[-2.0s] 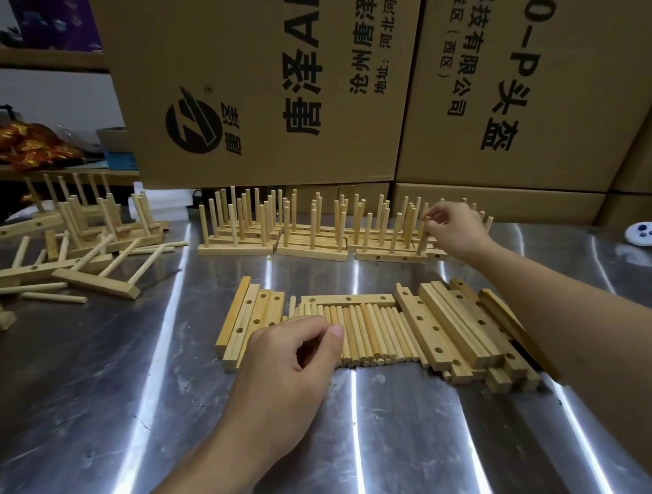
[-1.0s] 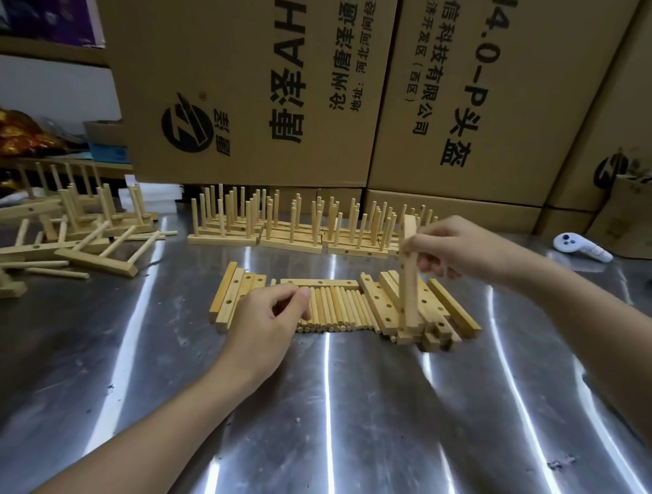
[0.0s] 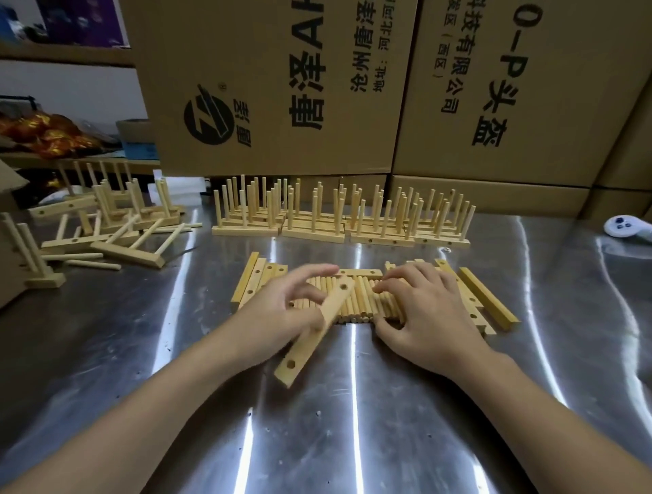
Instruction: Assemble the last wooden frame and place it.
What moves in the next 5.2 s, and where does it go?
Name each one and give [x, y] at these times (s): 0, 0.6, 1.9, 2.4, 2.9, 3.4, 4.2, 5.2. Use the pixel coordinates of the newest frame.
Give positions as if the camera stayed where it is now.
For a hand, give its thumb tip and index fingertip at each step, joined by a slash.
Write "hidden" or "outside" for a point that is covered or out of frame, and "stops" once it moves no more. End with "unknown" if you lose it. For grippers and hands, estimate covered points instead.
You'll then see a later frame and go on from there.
wooden bar with three holes: [315, 332] [333, 344] [330, 347] [330, 347] [359, 356] [361, 359] [363, 361] [331, 341]
wooden dowel: hidden hidden [342, 266] [325, 272] [355, 288] [328, 319] [323, 326] [288, 307]
left hand: [325, 317]/[344, 267] [349, 336]/[357, 327] [330, 270]/[326, 252] [314, 256]/[321, 251] [330, 358]/[324, 342] [322, 361]/[317, 346] [323, 360]/[319, 347] [296, 347]/[286, 334]
right hand: [373, 314]/[373, 289] [371, 313]/[375, 302] [372, 274]/[361, 268] [340, 299]/[337, 285] [377, 262]/[366, 256] [338, 298]/[324, 288] [325, 316]/[321, 303] [380, 313]/[376, 286]

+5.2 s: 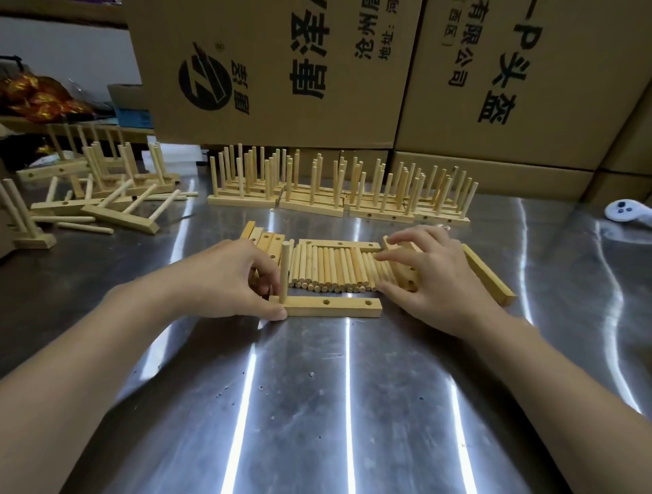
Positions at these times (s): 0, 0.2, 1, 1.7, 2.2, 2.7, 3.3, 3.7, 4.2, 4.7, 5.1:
wooden bar with three holes: [326, 307] [326, 307] [325, 308] [325, 308] [327, 308] [337, 312] [337, 314] [325, 310] stops
wooden dowel: hidden hidden [350, 229] [348, 268] [335, 275] [340, 276] [341, 280] [328, 277] stops
left hand: [291, 312]/[282, 299] [291, 312]/[279, 300] [324, 244]/[322, 235] [311, 287]/[315, 237] [304, 309]/[305, 295] [308, 316]/[304, 307] [314, 316]/[313, 303] [301, 313]/[303, 297] [300, 311]/[301, 295] [301, 312]/[304, 297] [322, 301]/[320, 260]
right hand: [377, 282]/[374, 257] [368, 289]/[360, 267] [384, 228]/[369, 222] [344, 266]/[338, 275] [331, 276]/[333, 292] [349, 235]/[325, 266] [347, 249]/[335, 279] [388, 250]/[380, 246] [361, 289]/[354, 274] [401, 223]/[395, 221] [393, 222]/[378, 219]

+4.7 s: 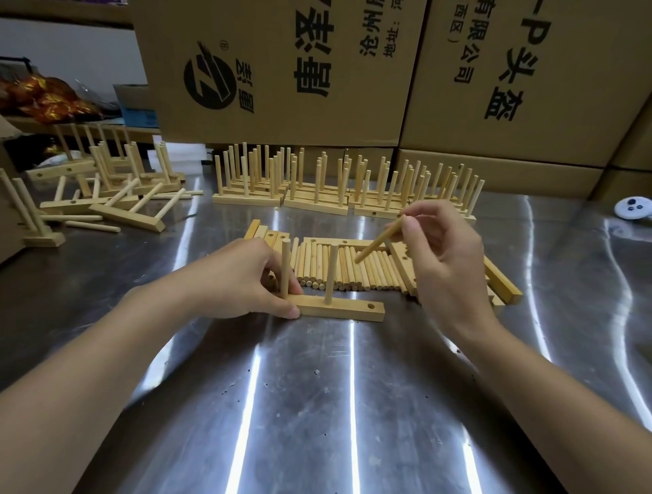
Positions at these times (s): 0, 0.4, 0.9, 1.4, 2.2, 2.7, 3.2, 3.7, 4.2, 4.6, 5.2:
wooden bar with three holes: [329, 308] [327, 307] [327, 307] [327, 307] [327, 307] [327, 307] [329, 309] [329, 308] [329, 308] [329, 309] [320, 218]
wooden dowel: [285, 269] [284, 272] [284, 272] [284, 272] [284, 272] [285, 272] [286, 272] [287, 272] [287, 272] [285, 273] [290, 149]
wooden dowel: [331, 274] [330, 273] [330, 273] [330, 273] [330, 273] [330, 274] [332, 274] [332, 275] [332, 274] [332, 275] [332, 163]
darker wooden dowel: [380, 239] [369, 245] [362, 226] [346, 222] [351, 246] [383, 271] [384, 272] [377, 271] [386, 264] [378, 276] [388, 235]
left hand: [306, 310]/[309, 295] [327, 299]/[325, 258] [338, 250]/[330, 240] [311, 202]/[304, 197] [330, 187]/[318, 177] [307, 317]/[305, 301] [307, 315]/[308, 300] [308, 314]/[308, 301] [308, 313]/[308, 301] [307, 314]/[308, 300] [288, 194]/[304, 213]
right hand: [407, 221]/[400, 219] [398, 220]/[383, 217] [391, 213]/[381, 206] [387, 221]/[380, 236] [352, 246]/[345, 248] [380, 266]/[377, 272] [381, 268]/[388, 278] [373, 267]/[381, 278] [385, 256]/[385, 268] [373, 264]/[361, 271] [400, 197]/[391, 211]

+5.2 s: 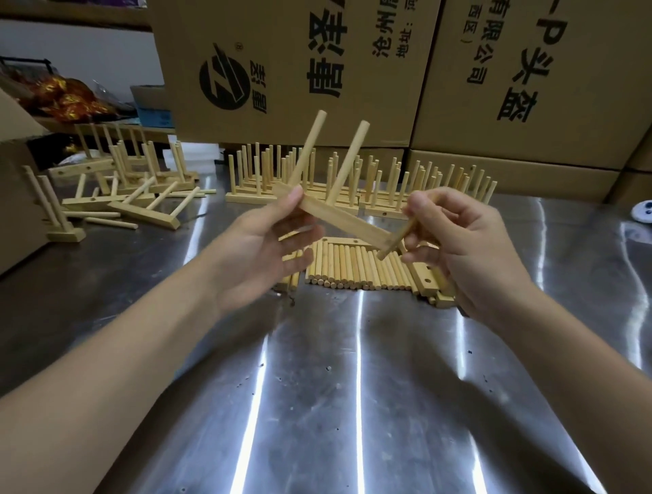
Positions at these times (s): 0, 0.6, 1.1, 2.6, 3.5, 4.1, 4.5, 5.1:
wooden bar with three holes: [334, 217] [288, 240] [290, 244] [287, 242] [292, 247] [293, 249] stops
wooden dowel: [308, 149] [324, 171] [329, 176] [338, 187] [349, 203] [352, 209] [344, 211] [346, 212]
wooden dowel: [347, 163] [328, 204] [332, 212] [337, 231] [345, 249] [345, 255] stops
darker wooden dowel: [401, 234] [327, 261] [323, 289] [321, 294] [326, 303] [327, 305] [327, 302] [322, 297]
left hand: [303, 193]/[318, 212] [290, 197]/[318, 217] [293, 201]/[315, 225] [289, 191]/[310, 230] [298, 195]/[312, 235] stops
right hand: [414, 197]/[404, 210] [337, 261]/[332, 263] [307, 293]/[317, 296] [305, 299]/[314, 315] [303, 298]/[317, 334] [302, 288]/[330, 340] [304, 292]/[339, 325] [302, 288]/[314, 329]

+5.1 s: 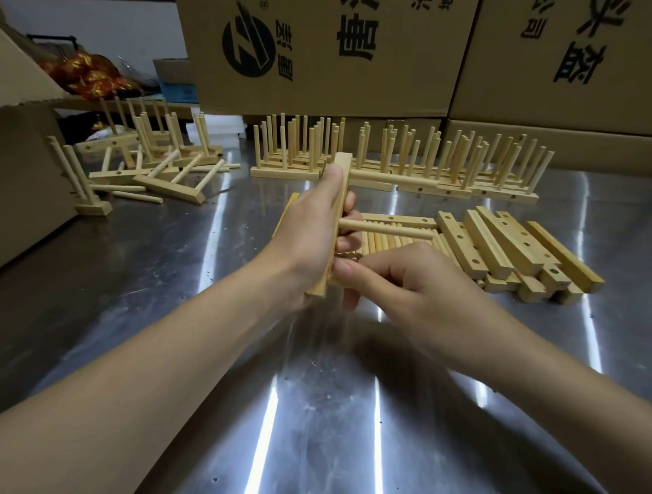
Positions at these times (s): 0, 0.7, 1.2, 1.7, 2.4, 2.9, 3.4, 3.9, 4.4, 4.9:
wooden bar with three holes: [331, 224] [316, 216] [331, 218] [329, 224] [330, 226] [326, 215] [315, 226] [342, 237] [304, 212] [308, 207]
wooden dowel: [393, 178] [370, 162] [397, 174] [389, 176] [393, 182] [394, 177] [359, 181] [399, 202] [336, 147] [346, 134]
wooden dowel: [385, 229] [371, 203] [387, 225] [387, 222] [388, 227] [382, 227] [365, 219] [387, 251] [349, 184] [354, 170]
darker wooden dowel: [364, 276] [358, 270] [361, 282] [368, 280] [368, 281] [356, 283] [359, 267] [359, 255] [358, 241] [358, 227]
left hand: [335, 165]/[352, 212] [318, 165]/[337, 202] [335, 160]/[351, 206] [332, 170]/[348, 212] [335, 172]/[351, 217] [335, 155]/[347, 203] [309, 174]/[330, 212] [352, 168]/[362, 220] [291, 160]/[317, 195] [308, 162]/[325, 188]
right hand: [341, 265]/[353, 311] [342, 272]/[332, 256] [337, 275]/[344, 302] [341, 273]/[349, 296] [341, 268]/[361, 309] [342, 261]/[353, 315] [350, 291]/[357, 277] [377, 304]/[366, 308] [358, 254]/[348, 278] [409, 205]/[395, 218]

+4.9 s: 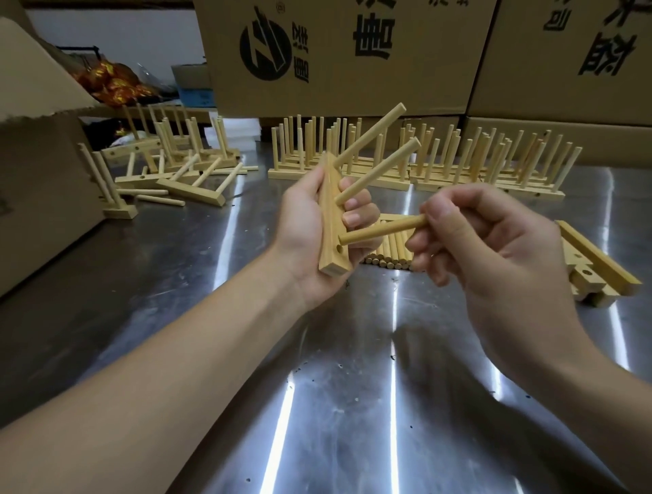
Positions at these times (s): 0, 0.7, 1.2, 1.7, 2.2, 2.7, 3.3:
wooden bar with three holes: [331, 209] [347, 219] [344, 219] [354, 220] [342, 216] [345, 200] [338, 215]
wooden dowel: [370, 134] [406, 161] [400, 165] [422, 172] [409, 172] [412, 148] [383, 151]
wooden dowel: [378, 171] [405, 213] [402, 215] [412, 228] [400, 221] [403, 208] [392, 204]
darker wooden dowel: [384, 228] [389, 269] [391, 273] [392, 286] [381, 277] [390, 269] [398, 263]
left hand: [330, 163]/[350, 189] [344, 160]/[367, 202] [344, 164]/[365, 205] [360, 157]/[375, 205] [349, 159]/[365, 201] [345, 137]/[364, 184] [324, 155]/[352, 194]
right hand: [438, 206]/[423, 219] [382, 267]/[412, 287] [376, 277]/[385, 303] [367, 274]/[383, 317] [367, 262]/[403, 311] [372, 258]/[394, 308] [408, 228]/[388, 266]

